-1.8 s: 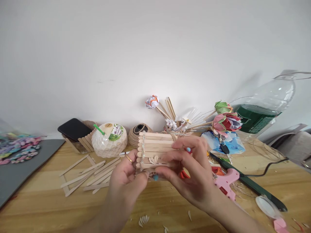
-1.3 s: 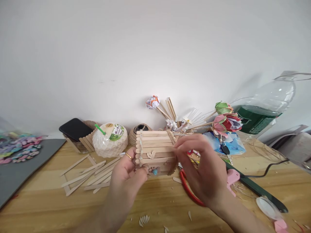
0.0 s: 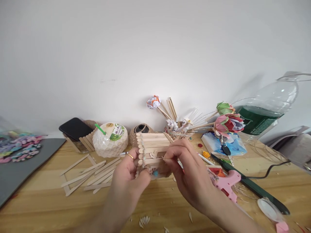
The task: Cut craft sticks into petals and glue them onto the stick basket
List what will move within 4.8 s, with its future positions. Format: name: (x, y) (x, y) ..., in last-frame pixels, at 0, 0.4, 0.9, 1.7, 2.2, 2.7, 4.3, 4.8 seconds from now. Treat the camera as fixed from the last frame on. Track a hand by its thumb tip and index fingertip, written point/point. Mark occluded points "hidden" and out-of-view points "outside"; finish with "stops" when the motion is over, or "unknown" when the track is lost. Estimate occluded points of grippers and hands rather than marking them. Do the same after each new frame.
craft stick basket: (155, 154) (154, 156) (155, 160) (148, 168) (146, 171) (146, 172) (158, 178) (172, 183)
pink hot glue gun: (227, 182) (227, 182) (227, 182) (227, 182) (227, 182) (227, 182) (310, 230) hidden
left hand: (153, 166)/(154, 147) (152, 170)/(156, 149) (149, 166)/(157, 154) (139, 165)/(145, 163) (144, 153)/(146, 167) (151, 155)/(147, 166) (155, 154)/(152, 166) (166, 165)/(161, 179)
right hand: (170, 156)/(166, 166) (168, 159)/(161, 162) (166, 156)/(165, 164) (183, 172)/(176, 170) (157, 169)/(159, 177) (186, 163)/(181, 157) (257, 198)/(241, 178) unknown

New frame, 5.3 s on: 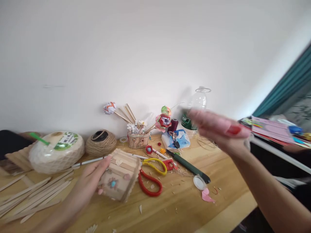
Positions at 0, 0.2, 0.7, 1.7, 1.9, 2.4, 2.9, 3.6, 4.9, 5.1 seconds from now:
craft stick basket: (120, 175) (128, 171) (142, 168) (141, 168) (141, 168) (141, 168) (139, 169) (101, 170) (92, 168) (93, 168)
pink hot glue gun: (187, 152) (172, 163) (178, 173) (176, 173) (177, 173) (177, 173) (177, 174) (170, 159) stops
left hand: (118, 159)/(116, 170) (123, 153)/(122, 168) (143, 153)/(140, 168) (142, 152)/(140, 169) (143, 152)/(141, 169) (142, 152)/(142, 169) (138, 153)/(136, 170) (99, 148)/(102, 162) (91, 146)/(95, 160) (92, 146)/(94, 161)

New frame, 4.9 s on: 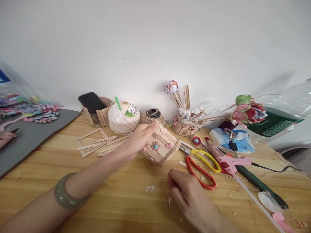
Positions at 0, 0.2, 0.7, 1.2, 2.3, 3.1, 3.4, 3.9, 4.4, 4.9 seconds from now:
craft stick basket: (160, 144) (161, 144) (163, 150) (164, 152) (162, 151) (156, 141) (157, 141) (158, 142) stops
small wooden petal: (154, 188) (154, 188) (154, 188) (154, 188) (154, 188) (154, 188) (154, 188) (154, 188) (154, 190) (163, 184)
left hand: (162, 122)/(161, 136) (162, 123)/(160, 137) (166, 128)/(161, 142) (160, 120)/(162, 129) (163, 142)/(161, 141) (162, 138)/(162, 134) (161, 139)/(161, 135) (161, 142)/(161, 138) (160, 142)/(161, 137) (161, 144)/(159, 141)
right hand: (173, 186)/(172, 193) (186, 177)/(195, 190) (190, 161)/(184, 171) (186, 125)/(171, 121) (185, 126)/(174, 123) (155, 189)/(150, 192) (158, 187)/(155, 190) (159, 185)/(155, 190) (158, 189)/(155, 192) (169, 179)/(168, 187)

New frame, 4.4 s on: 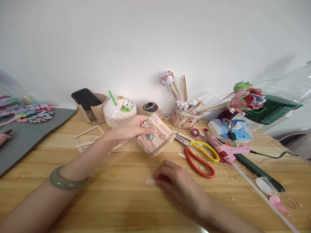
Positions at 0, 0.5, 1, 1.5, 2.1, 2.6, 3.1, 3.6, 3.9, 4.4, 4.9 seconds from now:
craft stick basket: (155, 135) (156, 137) (160, 136) (161, 125) (161, 124) (162, 124) (165, 125) (165, 127) (164, 128) (166, 132) (167, 132)
small wooden petal: (155, 182) (162, 176) (168, 133) (165, 127) (165, 128) (167, 128) (165, 128) (166, 129) (165, 129) (167, 129) (168, 128)
left hand: (157, 135)/(159, 130) (159, 137)/(157, 134) (159, 139)/(162, 134) (165, 134)/(165, 123) (170, 135)/(167, 125) (168, 133)/(166, 122) (167, 136)/(163, 131) (168, 135)/(163, 133) (168, 135)/(164, 132) (169, 137)/(167, 132) (169, 137)/(167, 133)
right hand: (158, 181)/(155, 184) (168, 170)/(168, 178) (174, 134)/(172, 138) (171, 127)/(170, 133) (171, 128)/(171, 136) (174, 131)/(172, 132) (174, 134)/(168, 130) (175, 135)/(171, 130) (173, 133)/(170, 128) (177, 130)/(171, 131) (180, 129)/(171, 125)

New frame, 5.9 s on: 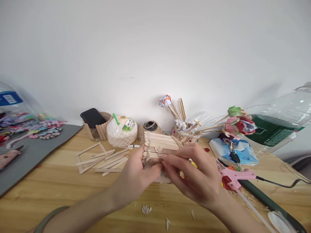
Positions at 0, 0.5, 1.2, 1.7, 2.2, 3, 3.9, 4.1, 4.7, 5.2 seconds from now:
craft stick basket: (161, 155) (160, 154) (162, 156) (163, 157) (164, 158) (153, 152) (147, 144) (153, 150) stops
small wooden petal: (150, 210) (150, 210) (150, 210) (150, 210) (150, 210) (150, 210) (152, 206) (169, 153) (153, 151) (153, 151)
left hand: (165, 163)/(162, 157) (164, 161)/(161, 155) (166, 164)/(162, 160) (167, 166)/(166, 159) (169, 166)/(167, 156) (154, 147)/(152, 143) (148, 143)/(147, 139) (154, 155)/(152, 150) (153, 159)/(151, 155) (155, 162)/(153, 154)
right hand: (168, 160)/(164, 160) (166, 162)/(164, 159) (172, 162)/(164, 164) (179, 169)/(164, 162) (173, 171)/(164, 163) unknown

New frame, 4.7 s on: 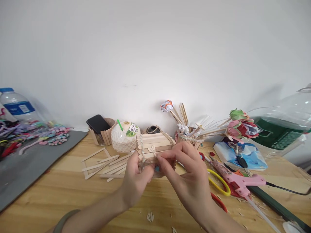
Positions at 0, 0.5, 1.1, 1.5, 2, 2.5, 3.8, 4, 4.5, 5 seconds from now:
craft stick basket: (155, 154) (155, 155) (156, 156) (157, 157) (158, 157) (159, 158) (159, 162) (158, 162) (157, 159) (150, 160)
small wooden petal: (156, 155) (156, 157) (150, 159) (153, 158) (154, 159) (154, 160) hidden hidden hidden hidden
left hand: (156, 164)/(154, 159) (158, 167)/(156, 159) (151, 158)/(154, 157) (153, 156)/(156, 159) (155, 157)/(156, 160) (156, 159)/(156, 162) (157, 151)/(153, 160) (157, 151)/(154, 158) (138, 152)/(161, 148) (149, 155)/(150, 152)
right hand: (163, 155)/(159, 161) (163, 154)/(163, 160) (166, 159)/(161, 158) (164, 161)/(160, 160) (165, 163)/(160, 164) (166, 163)/(163, 163) (181, 164)/(167, 165) (179, 164)/(166, 164) (166, 162)/(163, 157) (174, 191)/(174, 201)

